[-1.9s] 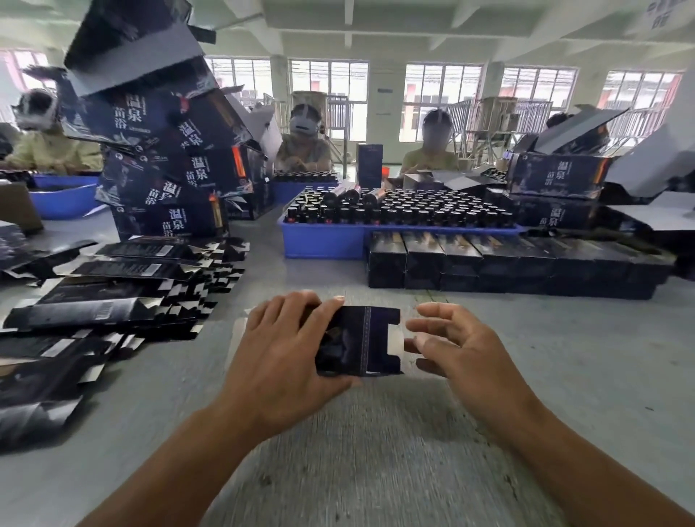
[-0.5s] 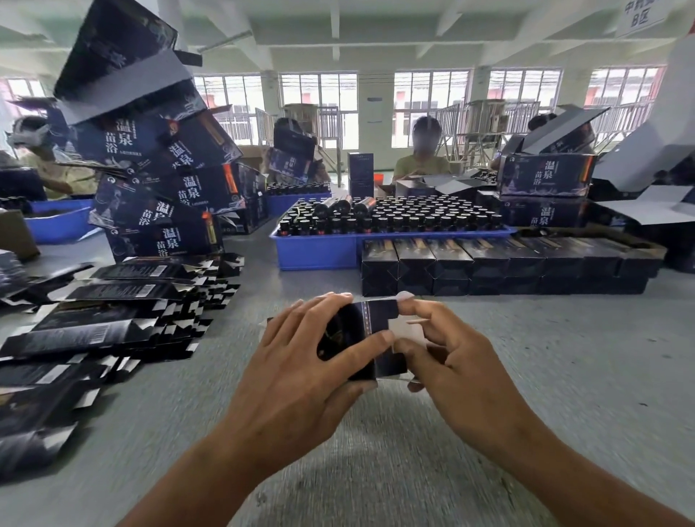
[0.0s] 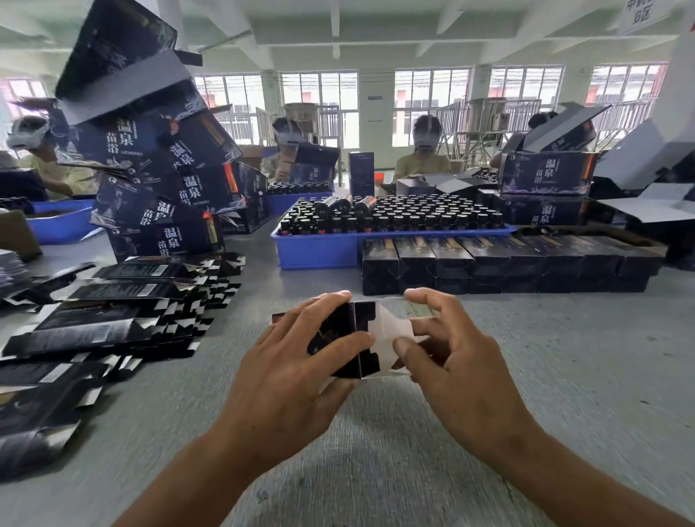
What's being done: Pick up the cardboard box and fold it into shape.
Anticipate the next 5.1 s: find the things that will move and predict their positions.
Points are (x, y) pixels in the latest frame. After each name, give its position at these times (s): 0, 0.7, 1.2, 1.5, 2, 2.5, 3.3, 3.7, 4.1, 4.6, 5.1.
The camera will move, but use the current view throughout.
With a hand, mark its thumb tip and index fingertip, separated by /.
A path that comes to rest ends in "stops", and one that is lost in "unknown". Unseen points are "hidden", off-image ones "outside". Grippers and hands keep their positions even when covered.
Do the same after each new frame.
black cardboard product box: (339, 339) (344, 341) (341, 338) (343, 340) (344, 335) (359, 343) (372, 347) (374, 348) (372, 347) (345, 336) (354, 341)
left hand: (352, 384)/(364, 335) (351, 384)/(364, 334) (347, 377)/(366, 326) (351, 380)/(373, 330) (351, 375)/(364, 324) (365, 386)/(353, 289) (391, 388)/(367, 304) (397, 391)/(371, 305) (393, 383)/(366, 300) (369, 388)/(395, 317) (345, 327)/(344, 298)
right hand: (394, 338)/(405, 291) (402, 340)/(381, 316) (377, 368)/(373, 309) (383, 359)/(379, 318) (403, 343)/(391, 292) (387, 348)/(385, 321) (387, 348)/(388, 335) (388, 346)/(389, 333) (403, 335)/(388, 329) (368, 372)/(391, 294) (370, 406)/(370, 361)

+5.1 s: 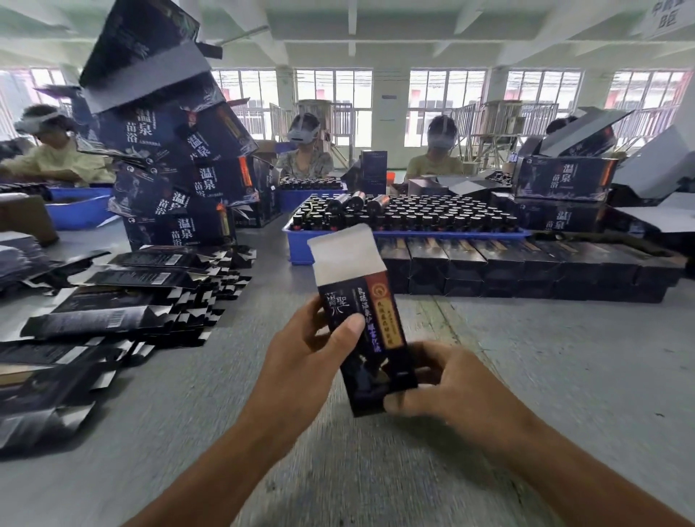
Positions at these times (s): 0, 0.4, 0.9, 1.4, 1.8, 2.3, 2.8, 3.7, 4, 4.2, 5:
black cardboard product box: (367, 337) (383, 360) (381, 360) (381, 364) (384, 365) (382, 367) (382, 368) (379, 359) (341, 348) (333, 347) (352, 271)
left hand: (360, 322)/(359, 294) (382, 352)/(364, 312) (366, 335)/(358, 282) (354, 320)/(373, 300) (356, 320)/(373, 304) (355, 316)/(368, 296) (353, 319)/(371, 295) (365, 344)/(359, 287) (323, 321)/(293, 277) (283, 340)/(270, 315) (287, 347)/(288, 331)
right hand: (381, 403)/(382, 358) (413, 341)/(414, 297) (412, 338)/(420, 290) (421, 326)/(402, 296) (423, 326)/(427, 292) (434, 315)/(416, 294) (429, 323)/(410, 308) (411, 334)/(407, 290) (362, 401)/(356, 334) (359, 396)/(347, 345) (347, 295)/(354, 270)

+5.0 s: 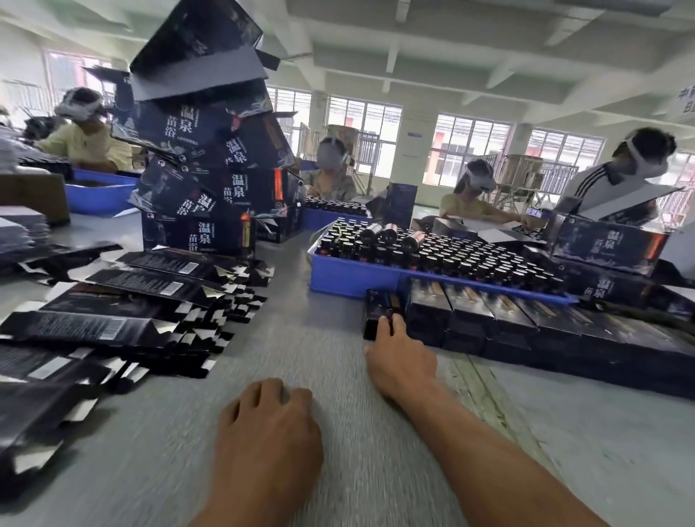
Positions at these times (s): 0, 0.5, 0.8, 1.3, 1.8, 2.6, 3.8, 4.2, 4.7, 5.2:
black cardboard product box: (38, 432) (38, 432) (38, 432) (38, 432) (62, 484) outside (386, 426) (419, 448) (437, 449) (429, 438)
left hand: (308, 401)/(309, 378) (304, 412)/(304, 395) unknown
right hand: (375, 341)/(386, 312) (391, 415)/(378, 395) unknown

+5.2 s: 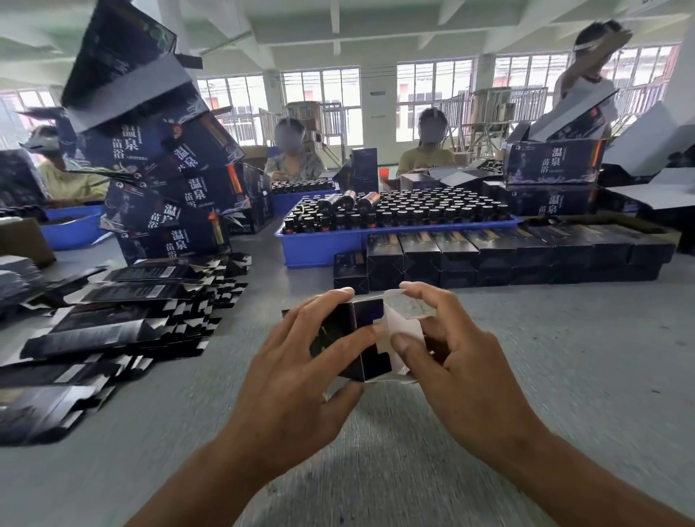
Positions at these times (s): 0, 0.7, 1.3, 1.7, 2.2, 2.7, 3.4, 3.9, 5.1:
black cardboard product box: (345, 339) (348, 340) (340, 336) (346, 341) (343, 336) (360, 344) (366, 344) (340, 329) (370, 361)
left hand: (361, 379)/(376, 322) (356, 382)/(367, 331) (348, 377)/(363, 322) (355, 380)/(370, 329) (353, 369)/(363, 328) (366, 382)/(362, 294) (378, 384)/(368, 296) (362, 381)/(380, 298) (358, 345)/(347, 302)
right hand: (394, 334)/(398, 286) (399, 336)/(381, 306) (367, 417)/(371, 295) (377, 366)/(373, 307) (404, 359)/(386, 300) (390, 344)/(382, 325) (392, 343)/(385, 325) (376, 355)/(390, 285) (407, 323)/(392, 278)

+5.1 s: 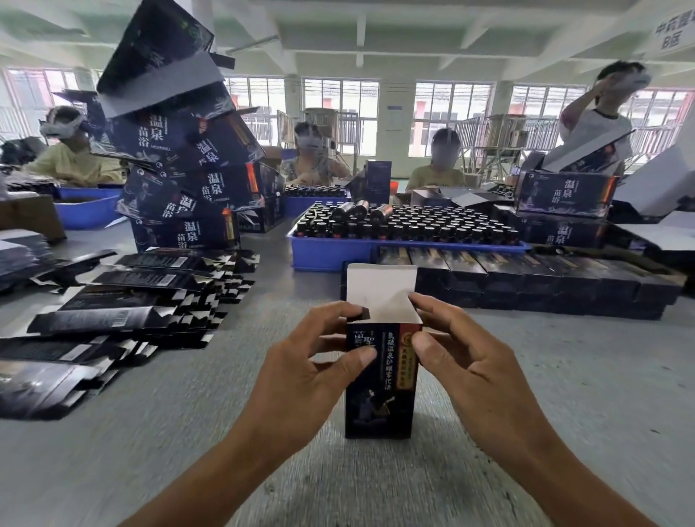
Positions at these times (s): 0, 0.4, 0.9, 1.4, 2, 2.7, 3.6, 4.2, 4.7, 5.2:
black cardboard product box: (381, 372) (382, 378) (384, 378) (385, 380) (385, 379) (380, 368) (353, 273) (358, 269) stops
black cardboard product box: (52, 376) (52, 376) (52, 376) (52, 376) (52, 376) (52, 376) (52, 376) (52, 376) (52, 376) (169, 376)
left hand: (370, 354)/(363, 311) (357, 335)/(367, 319) (357, 334)/(366, 317) (359, 323)/(355, 299) (353, 333)/(367, 309) (365, 359)/(360, 302) (307, 327)/(301, 303) (309, 326)/(303, 312) unknown
right hand: (421, 338)/(410, 292) (425, 337)/(399, 311) (429, 328)/(415, 302) (425, 330)/(412, 307) (424, 333)/(409, 321) (406, 347)/(406, 298) (350, 309)/(357, 269) (347, 301)/(350, 260) unknown

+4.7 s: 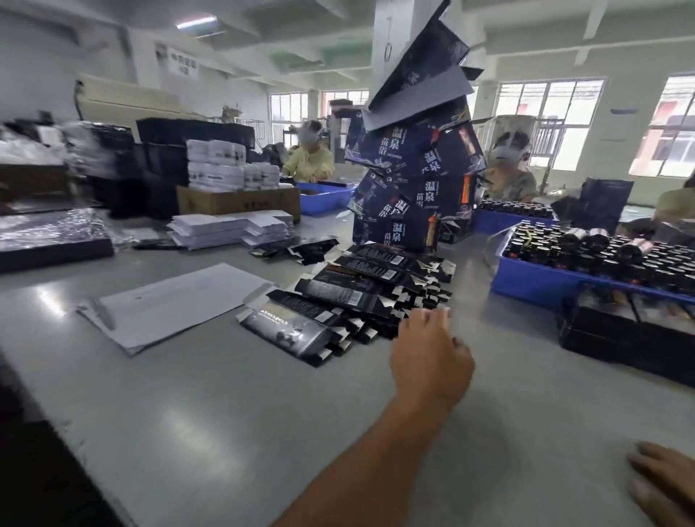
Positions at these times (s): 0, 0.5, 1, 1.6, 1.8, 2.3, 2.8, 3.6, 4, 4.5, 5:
black cardboard product box: (291, 325) (379, 361) (533, 423) (543, 461) (556, 467) (652, 494) (627, 447) (668, 434) (664, 428) (666, 428) (647, 416)

